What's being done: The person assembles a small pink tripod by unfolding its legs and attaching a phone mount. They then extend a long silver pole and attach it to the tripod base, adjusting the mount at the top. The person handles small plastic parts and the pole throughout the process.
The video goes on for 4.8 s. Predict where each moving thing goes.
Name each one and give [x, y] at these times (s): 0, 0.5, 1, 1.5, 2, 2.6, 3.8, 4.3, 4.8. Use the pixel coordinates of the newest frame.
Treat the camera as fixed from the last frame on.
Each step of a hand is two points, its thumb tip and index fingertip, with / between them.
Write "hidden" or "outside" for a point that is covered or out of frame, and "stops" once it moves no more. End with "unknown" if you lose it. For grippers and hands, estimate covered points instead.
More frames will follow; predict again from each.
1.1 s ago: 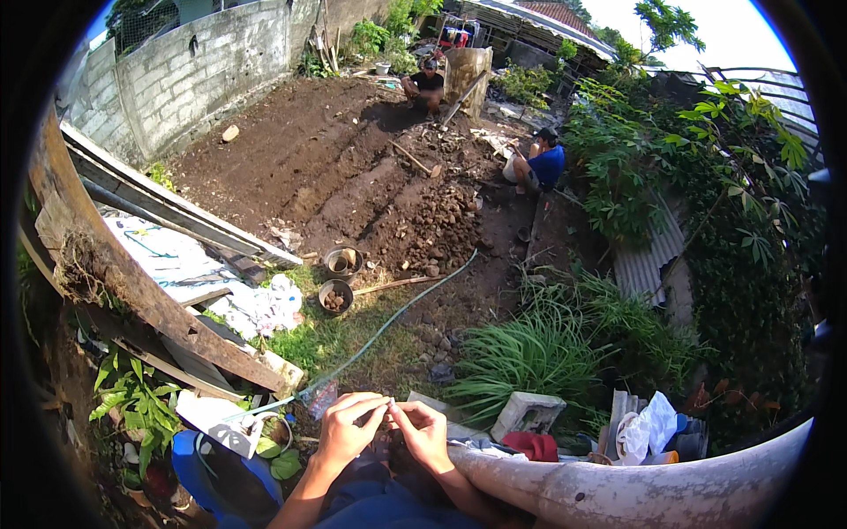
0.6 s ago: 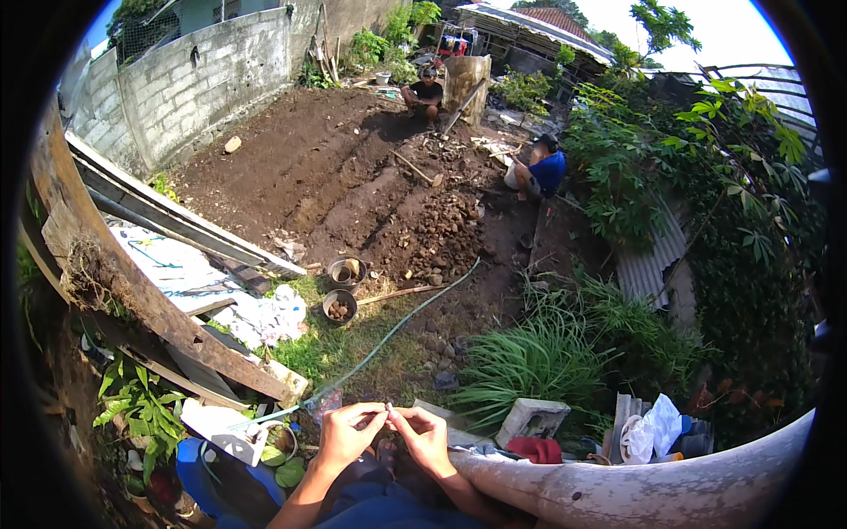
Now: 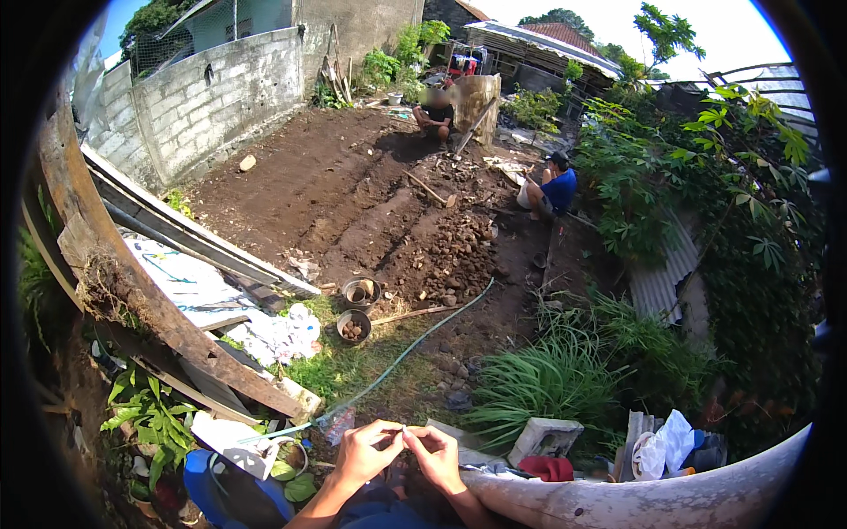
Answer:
small pale pink plastic part: [404, 428] [401, 434] [404, 439] [404, 444] [405, 439] [400, 432] [400, 433] [408, 440] [410, 448]
left hand: [403, 437]/[400, 425] [406, 443]/[400, 430] [407, 446]/[400, 437] [408, 449]/[398, 442] [407, 444]/[401, 433] [401, 435]/[399, 423] [397, 440]/[405, 433] [403, 451]/[408, 437] [403, 459]/[406, 446]

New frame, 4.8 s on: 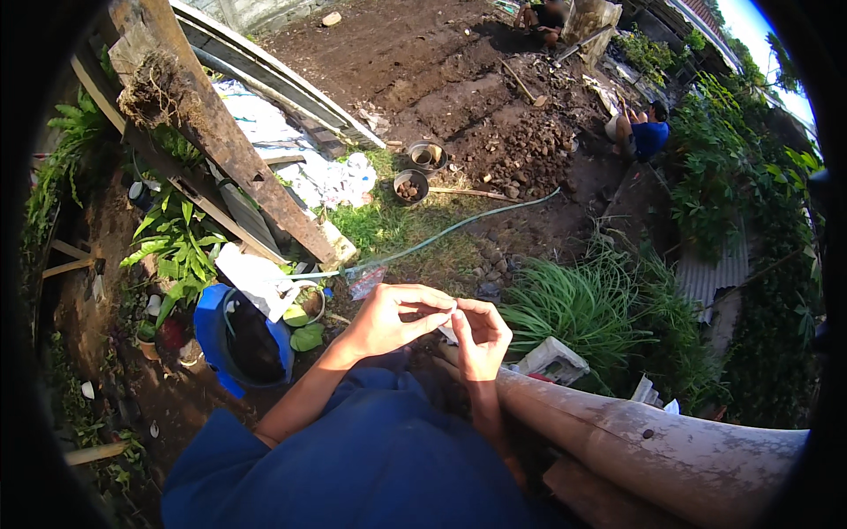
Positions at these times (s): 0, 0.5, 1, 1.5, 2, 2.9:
small pale pink plastic part: [453, 309] [423, 318] [309, 341] [202, 401] [162, 416] [183, 511]
left hand: [442, 319]/[451, 306] [410, 328]/[419, 317] [301, 354]/[304, 337] [209, 414]/[200, 407] [170, 426]/[162, 422] [184, 512]/[185, 511]
right hand: [453, 314]/[458, 302] [419, 324]/[428, 312] [311, 344]/[313, 334] [206, 403]/[203, 394] [164, 416]/[157, 410] [183, 511]/[180, 511]

